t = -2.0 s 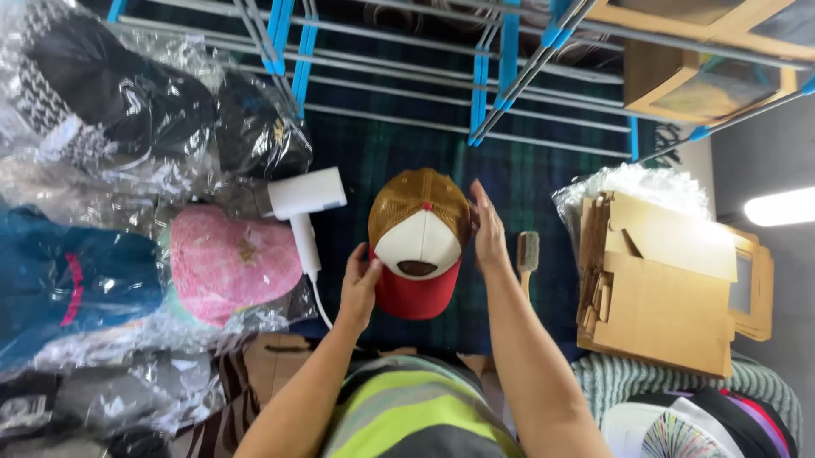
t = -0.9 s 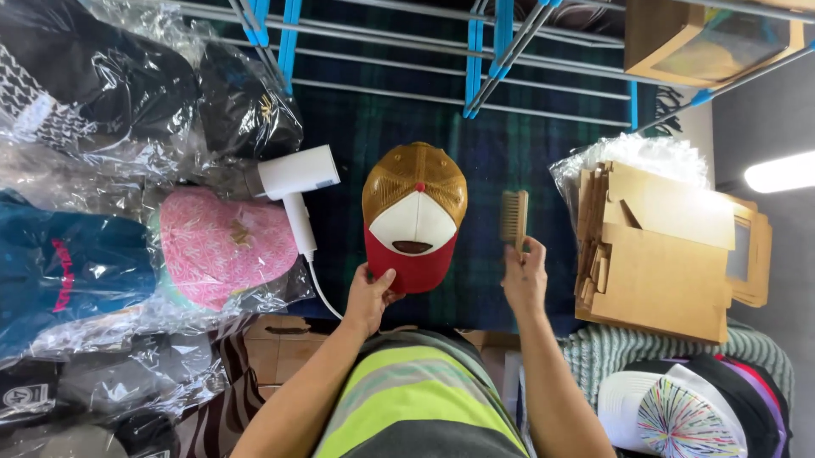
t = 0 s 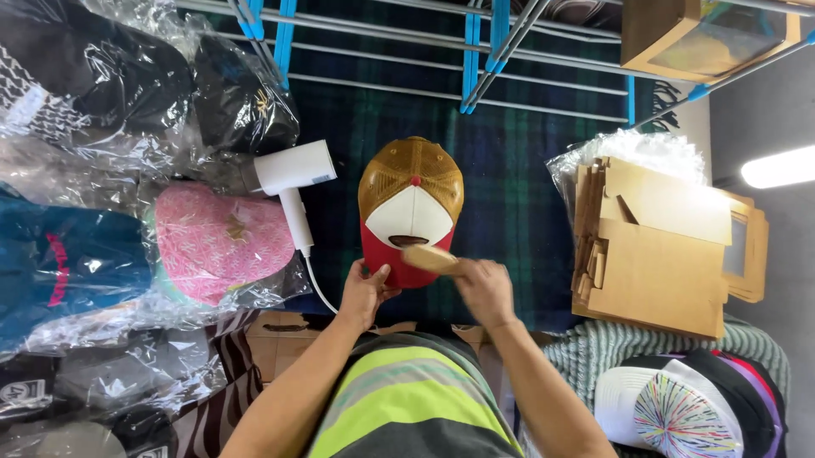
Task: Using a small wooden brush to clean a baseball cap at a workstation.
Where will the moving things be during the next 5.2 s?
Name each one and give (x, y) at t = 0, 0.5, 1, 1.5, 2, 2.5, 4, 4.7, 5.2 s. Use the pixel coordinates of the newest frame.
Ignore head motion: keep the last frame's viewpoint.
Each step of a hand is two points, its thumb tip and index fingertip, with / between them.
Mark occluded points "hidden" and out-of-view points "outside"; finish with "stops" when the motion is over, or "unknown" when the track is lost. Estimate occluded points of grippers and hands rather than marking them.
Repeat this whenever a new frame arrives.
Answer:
small wooden brush: (434, 261) (469, 153) (451, 122) (472, 161) (481, 208) (481, 171) (472, 176) (446, 120) (388, 143)
left hand: (386, 265)/(375, 257) (383, 261)/(372, 252) (384, 262)/(358, 256) (393, 175)/(383, 149) (385, 159)/(381, 140) (378, 159)/(376, 141) (370, 162)/(374, 150) (396, 167)/(389, 143) (389, 184)/(372, 152)
right hand: (453, 273)/(455, 268) (481, 179)/(488, 177) (477, 150)/(478, 146) (482, 207)/(474, 228) (487, 246)/(487, 234) (492, 195)/(486, 194) (492, 209)/(486, 202) (458, 173)/(465, 165) (420, 211)/(449, 176)

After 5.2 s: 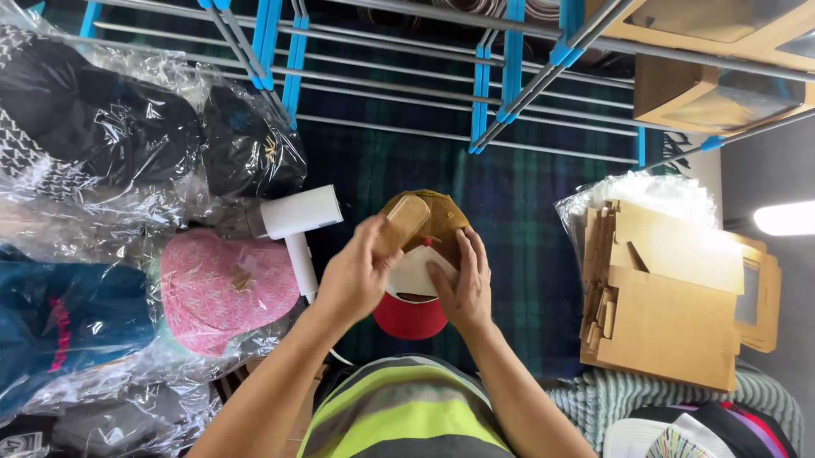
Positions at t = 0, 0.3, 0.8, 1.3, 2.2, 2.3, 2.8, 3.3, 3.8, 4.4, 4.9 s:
small wooden brush: (402, 225) (422, 192) (389, 195) (384, 202) (353, 262) (382, 251) (351, 264) (359, 255) (385, 198) (338, 267) (403, 226)
left hand: (401, 250)/(383, 216) (406, 194)/(401, 199) (377, 202)/(370, 197) (373, 215)/(366, 197) (351, 279)/(338, 261) (378, 283)/(361, 253) (347, 280)/(336, 264) (354, 270)/(348, 252) (374, 213)/(371, 195) (347, 281)/(323, 264) (397, 271)/(374, 253)
right hand: (429, 267)/(460, 232) (428, 273)/(464, 231) (428, 273)/(463, 238) (444, 237)/(452, 214) (443, 229)/(452, 204) (441, 230)/(452, 204) (447, 230)/(447, 210) (446, 229)/(449, 204) (460, 228)/(461, 209) (450, 239)/(458, 226) (438, 267)/(431, 233)

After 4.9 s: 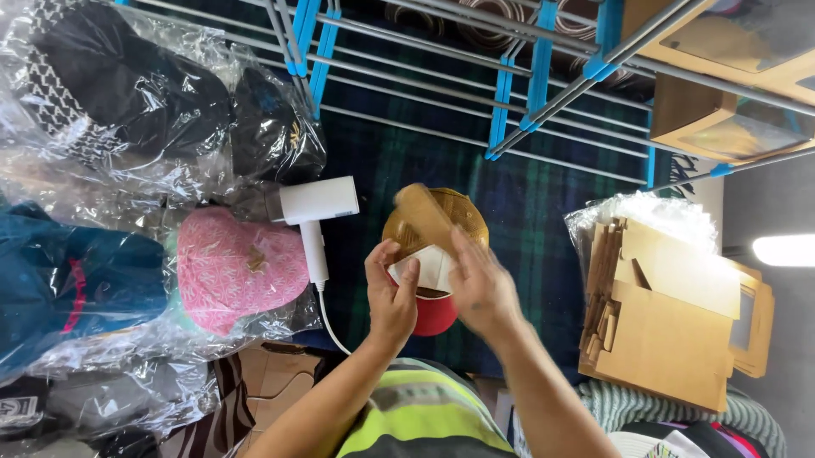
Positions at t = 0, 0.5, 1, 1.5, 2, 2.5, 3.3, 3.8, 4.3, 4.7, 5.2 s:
small wooden brush: (427, 220) (458, 193) (494, 200) (470, 208) (475, 248) (447, 231) (511, 264) (425, 337) (409, 320) (388, 310) (413, 333)
left hand: (415, 264)/(393, 245) (435, 290)/(388, 249) (434, 295)/(386, 254) (412, 296)/(375, 265) (409, 295)/(375, 266) (411, 296)/(376, 265) (408, 297)/(374, 266) (368, 288)/(386, 295) (338, 289)/(382, 301) (350, 290)/(387, 302) (382, 298)/(386, 302)
right hand: (457, 264)/(453, 229) (477, 192)/(489, 201) (513, 209)/(515, 202) (492, 234)/(495, 213) (485, 283)/(494, 263) (470, 265)/(471, 246) (515, 300)/(520, 283) (445, 366)/(450, 347) (426, 346)/(430, 330) (413, 334)/(412, 326) (436, 350)/(437, 335)

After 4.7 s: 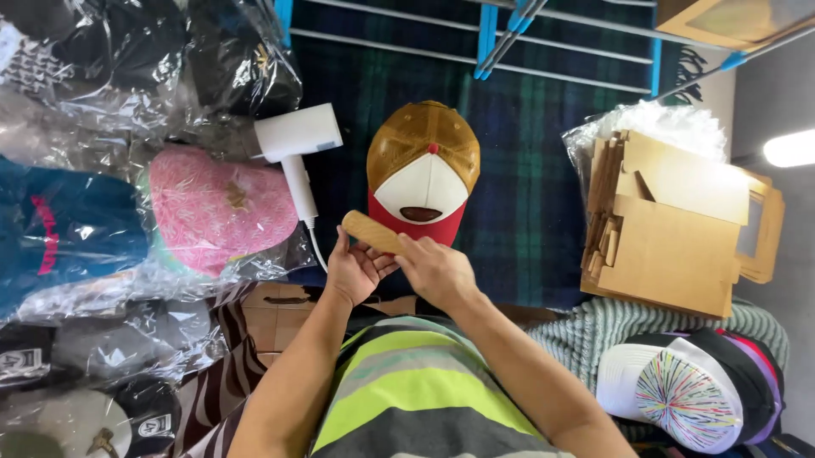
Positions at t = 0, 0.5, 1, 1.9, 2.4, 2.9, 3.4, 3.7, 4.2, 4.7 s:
small wooden brush: (376, 235) (406, 261) (477, 235) (503, 160) (430, 243) (456, 168) (489, 197) (449, 151) (495, 182) (496, 148)
left hand: (338, 224)/(378, 234) (374, 232)/(378, 236) (372, 230)/(377, 236) (374, 231)/(381, 235) (374, 230)/(382, 234) (372, 229)/(381, 234) (373, 232)/(381, 235) (374, 232)/(382, 237) (372, 233)/(380, 239) (366, 232)/(374, 237)
right hand: (404, 258)/(402, 249) (431, 275)/(431, 260) (492, 255)/(499, 243) (506, 191)/(512, 189) (459, 252)/(459, 243) (465, 199)/(470, 203) (495, 220)/(487, 228) (466, 187)/(477, 198) (503, 204)/(493, 228) (508, 168)/(501, 178)

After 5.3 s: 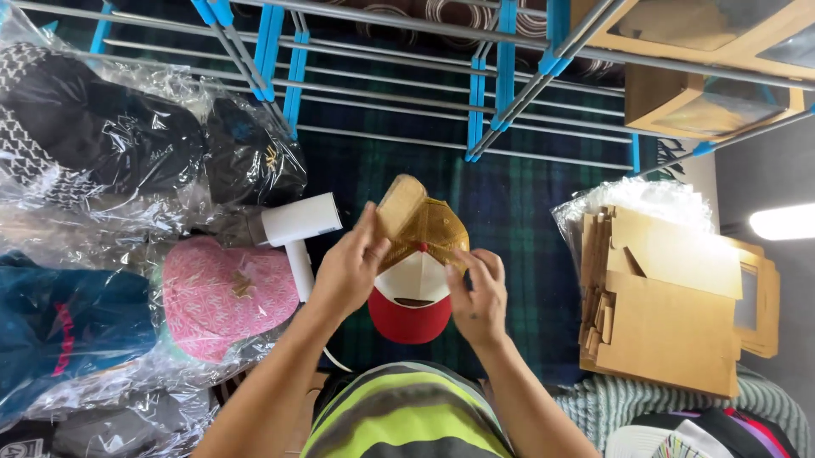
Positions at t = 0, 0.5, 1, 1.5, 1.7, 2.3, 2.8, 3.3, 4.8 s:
small wooden brush: (397, 210) (446, 179) (420, 205) (350, 266) (349, 257) (370, 213) (352, 244) (393, 197) (361, 307)
left hand: (382, 241)/(369, 205) (440, 178)/(434, 184) (397, 215)/(400, 198) (343, 274)/(342, 269) (339, 280)/(338, 263) (358, 228)/(356, 218) (343, 269)/(338, 250) (385, 201)/(381, 207) (387, 329)/(377, 320)
right hand: (454, 267)/(456, 249) (472, 266)/(470, 259) (451, 250)/(454, 238) (451, 240)/(456, 218) (450, 238)/(454, 217) (456, 246)/(463, 224) (457, 246)/(464, 225) (460, 240)/(466, 224) (384, 360)/(383, 349)

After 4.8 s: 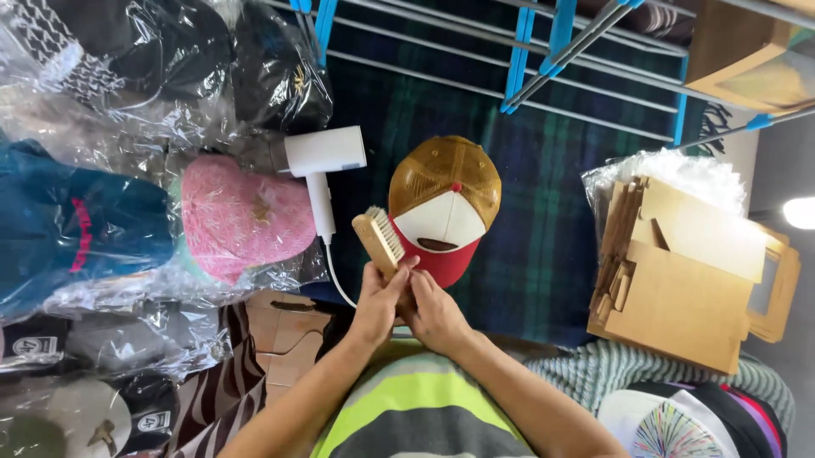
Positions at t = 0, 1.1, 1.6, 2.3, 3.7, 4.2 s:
small wooden brush: (381, 244) (394, 270) (403, 291) (455, 283) (524, 209) (563, 210)
left hand: (406, 268)/(395, 260) (369, 242)/(388, 255) (388, 246)/(398, 250) (391, 248)/(396, 255) (390, 248)/(396, 254) (386, 228)/(377, 227)
right hand: (401, 298)/(401, 288) (413, 283)/(435, 290) (420, 302)/(445, 310) (474, 296)/(491, 296) (531, 237)/(531, 257) (548, 231)/(537, 253)

